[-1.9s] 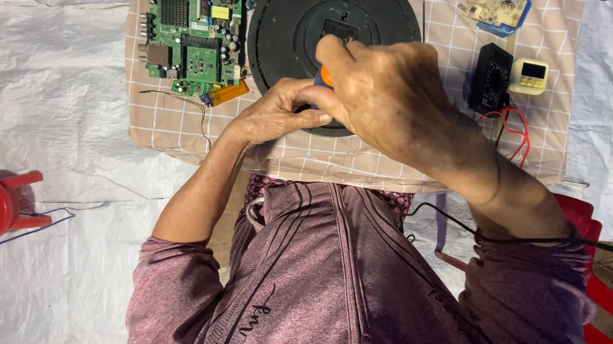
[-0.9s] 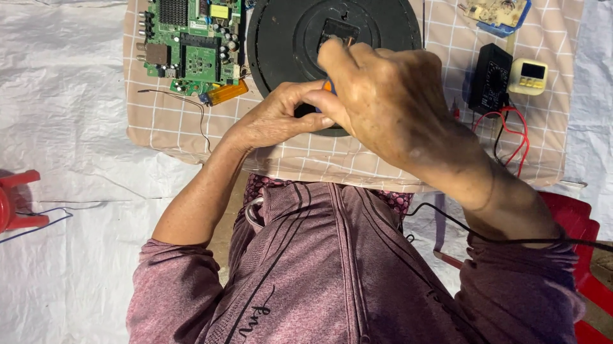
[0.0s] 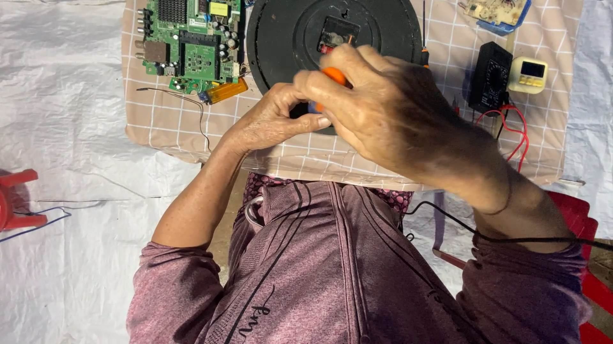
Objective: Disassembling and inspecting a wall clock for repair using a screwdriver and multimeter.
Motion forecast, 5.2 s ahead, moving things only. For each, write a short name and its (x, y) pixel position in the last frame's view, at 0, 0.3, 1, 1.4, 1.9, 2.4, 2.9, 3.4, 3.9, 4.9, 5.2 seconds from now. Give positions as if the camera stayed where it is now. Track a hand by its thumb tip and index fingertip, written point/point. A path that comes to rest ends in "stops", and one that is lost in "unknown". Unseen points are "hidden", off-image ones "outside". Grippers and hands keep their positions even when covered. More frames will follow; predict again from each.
round black wall clock: (333, 45) (335, 43) (344, 44) (344, 44) (344, 44) (340, 51) (339, 55) (342, 53) (339, 54) (361, 31) (360, 32)
blue-handled screwdriver with orange cap: (327, 86) (338, 95) (443, 71) (433, 69) stops
left hand: (326, 124)/(341, 102) (322, 122)/(335, 94) (266, 102)/(250, 87) (262, 96)/(260, 92) (271, 102)/(266, 104) outside (278, 3)/(261, 19) (267, 1)/(255, 17) (260, 14)/(247, 28) (284, 2)/(264, 18) (283, 6)/(265, 16)
right hand: (320, 107)/(315, 85) (332, 104)/(347, 77) (450, 95)/(464, 81) (430, 90)/(453, 73) (425, 83)/(430, 74) (397, 109)/(407, 97) (395, 113)/(413, 97) (398, 110)/(420, 90) (411, 101)/(425, 82) (426, 82)/(451, 46) (428, 84)/(450, 48)

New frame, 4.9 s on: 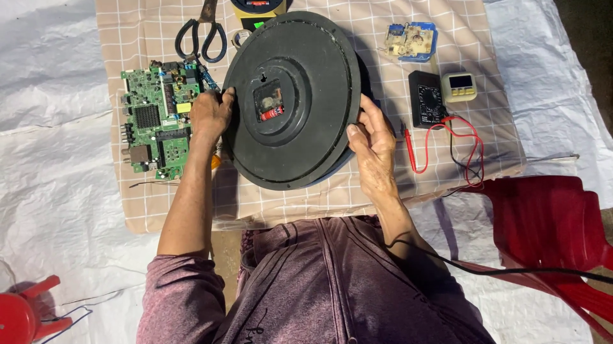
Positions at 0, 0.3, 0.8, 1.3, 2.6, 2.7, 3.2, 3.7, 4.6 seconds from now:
round black wall clock: (290, 100) (290, 101) (293, 105) (279, 113) (274, 108) (274, 106) (275, 104) (274, 99) (275, 98)
left hand: (232, 89)/(222, 104) (232, 92)/(222, 102) (241, 115)/(226, 100) (260, 131)/(249, 113) (266, 119)/(262, 98) (265, 117)/(261, 97) (261, 117)/(258, 103) (259, 107)/(259, 109) (263, 99)/(259, 99)
right hand: (350, 127)/(358, 96) (353, 127)/(359, 97) (359, 133)/(364, 108) (353, 141)/(350, 126) (321, 111)/(321, 100) (311, 109)/(310, 99) (297, 101)/(295, 93) (288, 100)/(294, 101) (288, 98)/(297, 105)

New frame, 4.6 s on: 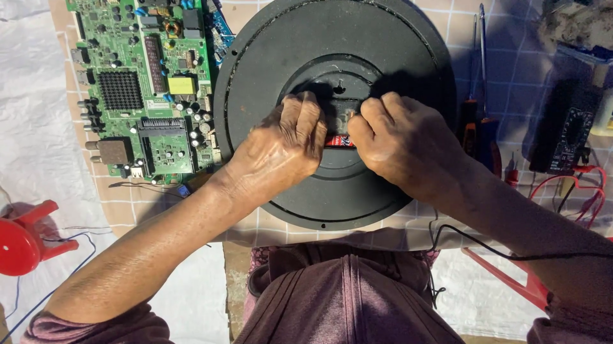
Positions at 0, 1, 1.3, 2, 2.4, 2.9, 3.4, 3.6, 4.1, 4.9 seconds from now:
round black wall clock: (335, 110) (332, 109) (332, 109) (334, 111) (334, 111) (332, 120) (335, 133) (338, 121) (331, 123) (336, 116)
left hand: (319, 124)/(311, 119) (293, 117)/(308, 108) (298, 116)/(304, 103) (276, 179)/(274, 161) (317, 237)/(309, 220) (333, 229)/(325, 235) (338, 241)/(332, 247) (345, 252)/(337, 252) (335, 263)/(326, 253) (375, 261)/(363, 256)
right hand: (360, 119)/(374, 139) (369, 101)/(375, 132) (375, 99)/(373, 127) (423, 143)/(427, 143) (439, 184)/(436, 185) (433, 194)/(424, 190) (428, 216)/(423, 204) (424, 209)/(419, 198) (412, 211)/(409, 193) (410, 207)/(404, 186)

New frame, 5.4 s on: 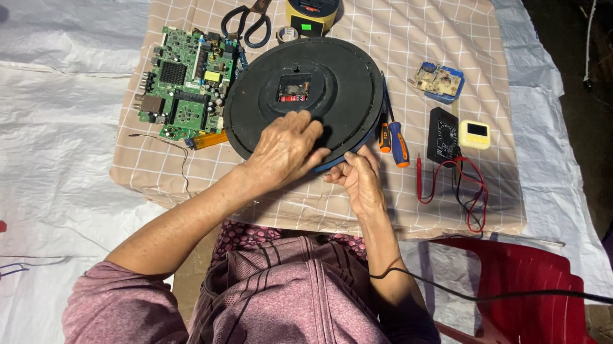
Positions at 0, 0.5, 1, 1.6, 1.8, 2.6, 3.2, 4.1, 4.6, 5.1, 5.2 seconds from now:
round black wall clock: (304, 105) (303, 106) (302, 106) (302, 106) (299, 104) (304, 99) (301, 101) (300, 94) stops
left hand: (325, 150)/(314, 140) (334, 168)/(329, 156) (341, 164)/(341, 157) (341, 167)/(348, 149) (346, 170)/(357, 153) (328, 163)/(329, 156) (329, 156)/(338, 152) (328, 153)/(329, 148) (325, 144)/(321, 144) (246, 143)/(198, 122) (249, 139)/(211, 124)
right hand: (348, 155)/(345, 145) (345, 161)/(343, 146) (351, 159)/(348, 147) (345, 149)/(341, 143) (346, 156)/(341, 151) (346, 156)/(343, 143) (363, 151)/(373, 141) (341, 129)/(349, 111) (330, 135)/(334, 112) (326, 138)/(329, 112) (326, 137)/(328, 111)

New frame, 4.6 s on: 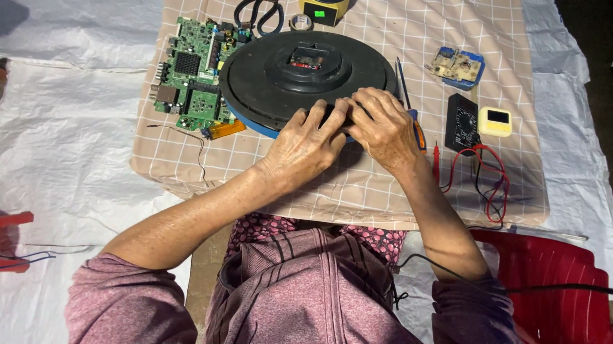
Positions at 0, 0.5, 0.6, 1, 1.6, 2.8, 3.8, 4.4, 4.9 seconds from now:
left hand: (338, 136)/(334, 135) (258, 136)/(211, 115) (261, 131)/(223, 118) (270, 137)/(266, 124) (258, 134)/(256, 128) (269, 152)/(265, 145) (286, 175)/(278, 162) (288, 177)/(280, 162) (283, 172)/(276, 158)
right hand: (343, 126)/(347, 103) (339, 129)/(341, 103) (338, 129)/(341, 102) (339, 127)/(341, 103) (329, 139)/(333, 117) (336, 149)/(338, 126) (333, 153)/(333, 133) (333, 153)/(334, 136) (346, 141)/(341, 134)

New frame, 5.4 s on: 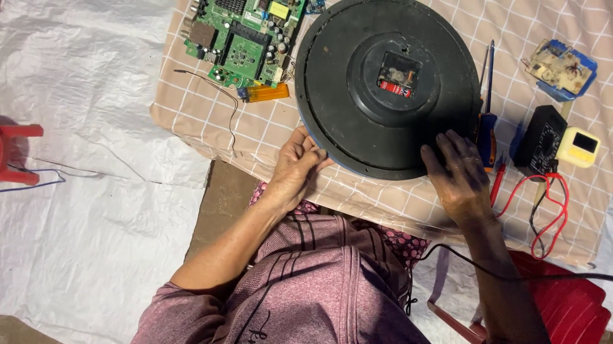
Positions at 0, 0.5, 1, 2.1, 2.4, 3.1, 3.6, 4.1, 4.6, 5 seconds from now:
round black wall clock: (388, 88) (391, 89) (402, 92) (392, 99) (387, 97) (390, 100) stops
small orange and black screwdriver: (481, 100) (481, 100) (481, 100) (481, 100) (481, 100) (503, 111) (504, 105) (494, 108) stops
left hand: (321, 155)/(322, 130) (328, 151)/(327, 133) (335, 145)/(325, 133) (309, 88)/(301, 67) (312, 65)/(299, 57) (298, 80)/(292, 83) (316, 63)/(298, 67) (310, 70)/(295, 82) (302, 72)/(292, 75) (302, 78)/(300, 85)
right hand: (427, 158)/(421, 149) (441, 157)/(433, 146) (470, 158)/(454, 143) (451, 155)/(465, 142) (449, 157)/(464, 140) (460, 126)/(482, 120) (448, 140)/(476, 136) (454, 134)/(479, 128) (462, 132)/(482, 127) (469, 129)/(484, 124)

